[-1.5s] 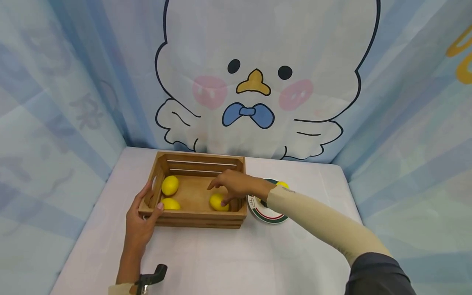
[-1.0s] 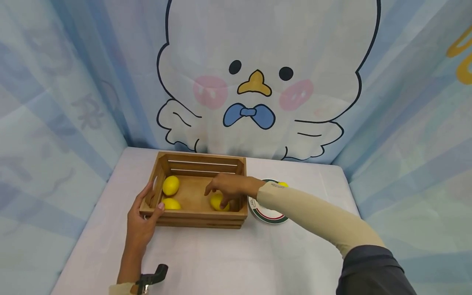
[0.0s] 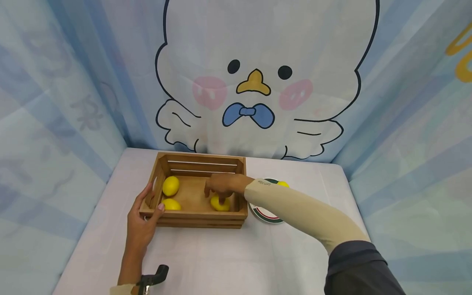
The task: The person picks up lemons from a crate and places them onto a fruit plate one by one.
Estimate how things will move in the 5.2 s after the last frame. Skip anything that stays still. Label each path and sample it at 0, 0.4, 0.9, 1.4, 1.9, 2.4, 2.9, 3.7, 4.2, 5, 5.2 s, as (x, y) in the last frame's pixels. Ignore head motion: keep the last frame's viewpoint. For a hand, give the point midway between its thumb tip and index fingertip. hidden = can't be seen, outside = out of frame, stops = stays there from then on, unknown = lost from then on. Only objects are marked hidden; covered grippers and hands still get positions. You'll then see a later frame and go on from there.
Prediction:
yellow lemon: (220, 202) (220, 203) (219, 202) (217, 196) (216, 190) (215, 186) (214, 184) (218, 177) (222, 173) (228, 170) (231, 171)
right hand: (215, 199) (218, 204) (219, 204) (216, 197) (215, 193) (213, 188) (210, 188) (214, 182) (219, 177) (225, 172) (226, 172)

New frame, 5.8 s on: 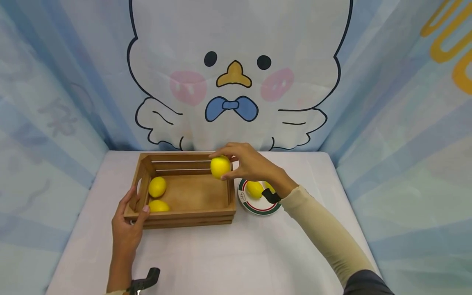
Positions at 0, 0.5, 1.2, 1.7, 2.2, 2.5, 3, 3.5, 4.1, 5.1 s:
yellow lemon: (221, 167) (225, 169) (233, 171) (239, 173) (246, 176) (250, 178) (257, 184) (262, 192) (267, 198) (269, 199)
right hand: (217, 168) (222, 170) (230, 170) (235, 172) (243, 173) (247, 176) (255, 182) (260, 188) (265, 194) (268, 193)

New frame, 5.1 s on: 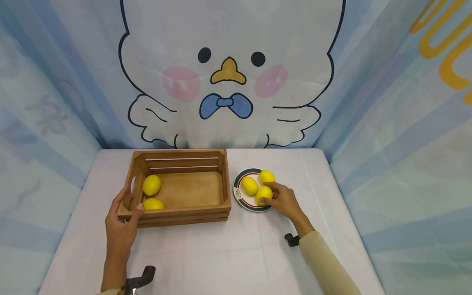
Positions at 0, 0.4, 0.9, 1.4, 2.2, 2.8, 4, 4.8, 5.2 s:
right hand: (263, 190) (267, 189) (255, 175) (240, 169) (223, 168) (213, 170) (189, 172) (178, 171) (172, 171)

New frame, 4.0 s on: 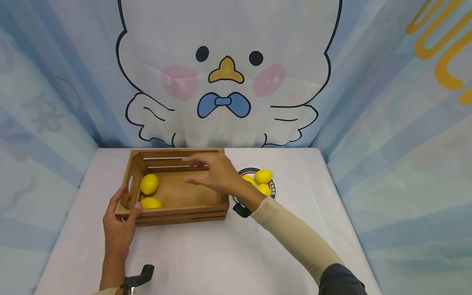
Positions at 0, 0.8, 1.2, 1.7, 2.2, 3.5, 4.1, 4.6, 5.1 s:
right hand: (187, 171) (176, 169) (170, 170) (163, 170) (156, 171) (146, 174) (144, 177) (149, 180) (148, 184)

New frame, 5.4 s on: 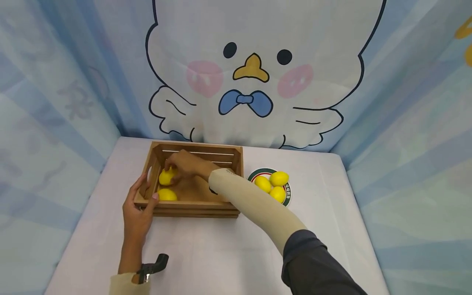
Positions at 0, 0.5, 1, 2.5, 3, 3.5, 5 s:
yellow lemon: (167, 177) (168, 179) (168, 180) (164, 174) (166, 172) (171, 167) (208, 152)
right hand: (170, 176) (170, 179) (170, 179) (166, 176) (167, 172) (172, 169) (208, 153)

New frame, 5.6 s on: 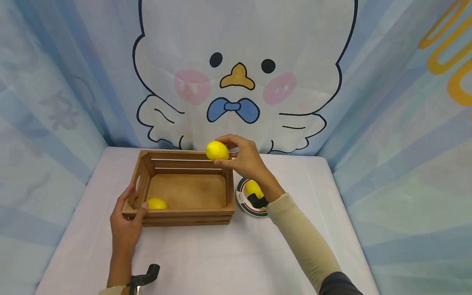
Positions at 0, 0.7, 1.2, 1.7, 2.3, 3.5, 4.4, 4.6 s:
yellow lemon: (218, 152) (235, 156) (243, 157) (248, 162) (250, 168) (252, 174) stops
right hand: (217, 152) (234, 156) (243, 156) (248, 161) (250, 167) (252, 173) stops

